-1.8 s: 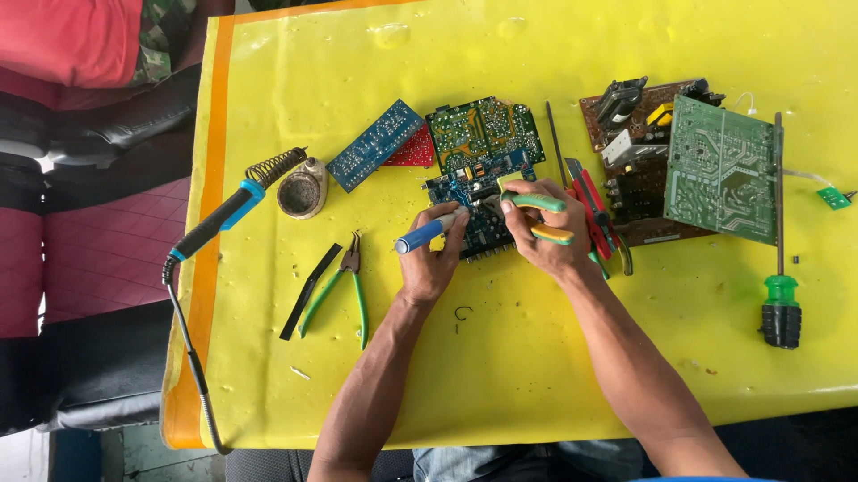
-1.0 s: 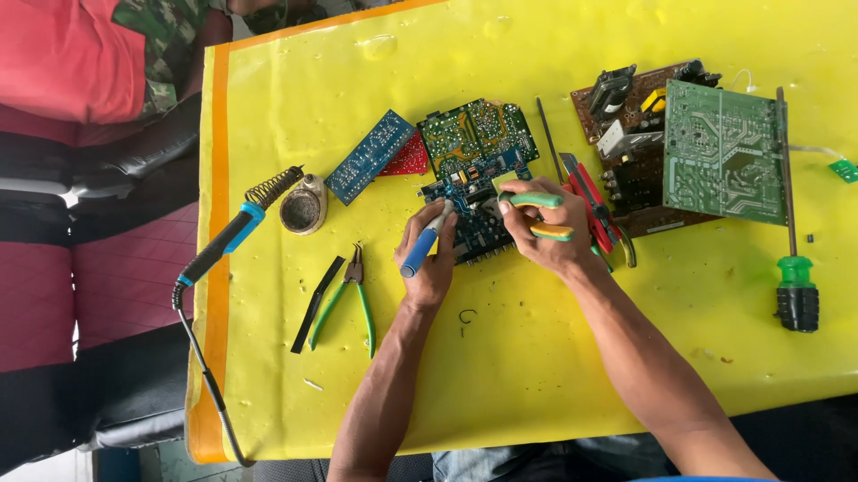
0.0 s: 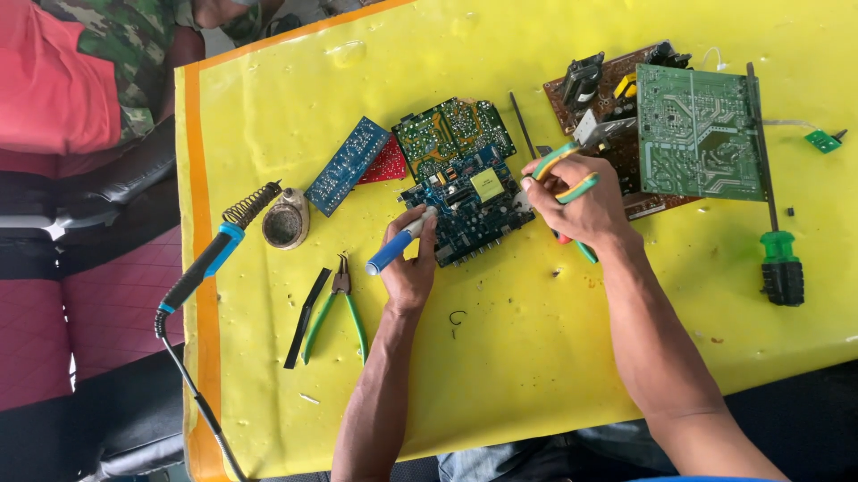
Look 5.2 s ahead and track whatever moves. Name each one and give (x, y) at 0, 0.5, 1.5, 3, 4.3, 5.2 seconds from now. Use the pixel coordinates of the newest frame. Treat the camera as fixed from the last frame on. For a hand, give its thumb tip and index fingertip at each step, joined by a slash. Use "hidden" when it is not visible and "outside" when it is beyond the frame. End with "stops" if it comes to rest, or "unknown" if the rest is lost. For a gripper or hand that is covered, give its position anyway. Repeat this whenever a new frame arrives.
pliers with green and orange handles: (552, 182) (554, 181) (556, 179) (551, 169) (478, 232) (481, 238)
right hand: (531, 180)/(527, 169) (531, 176)/(530, 167) (531, 184)/(525, 175) (530, 160)/(529, 144) (453, 225)/(447, 206) (455, 235)/(446, 220)

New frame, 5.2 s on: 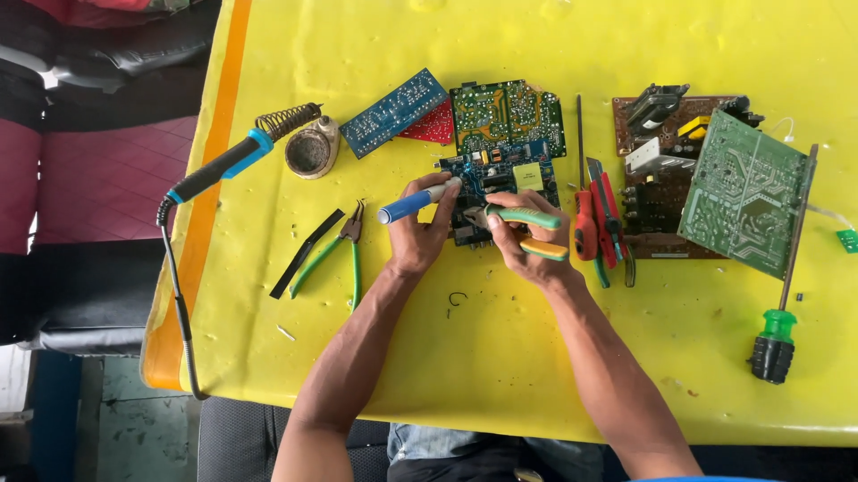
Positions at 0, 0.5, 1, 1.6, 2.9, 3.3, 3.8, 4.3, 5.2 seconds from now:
blue and white pen-shaped tool: (416, 202) (420, 201) (425, 203) (423, 204) (420, 207) (423, 204) (420, 208) (430, 215) (425, 215)
pliers with green and orange handles: (516, 228) (512, 228) (521, 221) (526, 226) (540, 222) stops
left hand: (456, 191)/(449, 175) (459, 192)/(451, 176) (464, 195)/(457, 179) (463, 196)/(456, 180) (467, 200)/(465, 185) (471, 202)/(469, 190) (472, 208)/(468, 197) (471, 215)/(469, 199) (471, 216)/(469, 200)
right hand: (491, 217)/(487, 199) (485, 214)/(481, 198) (498, 207)/(498, 190) (499, 213)/(496, 200) (509, 214)/(507, 199) stops

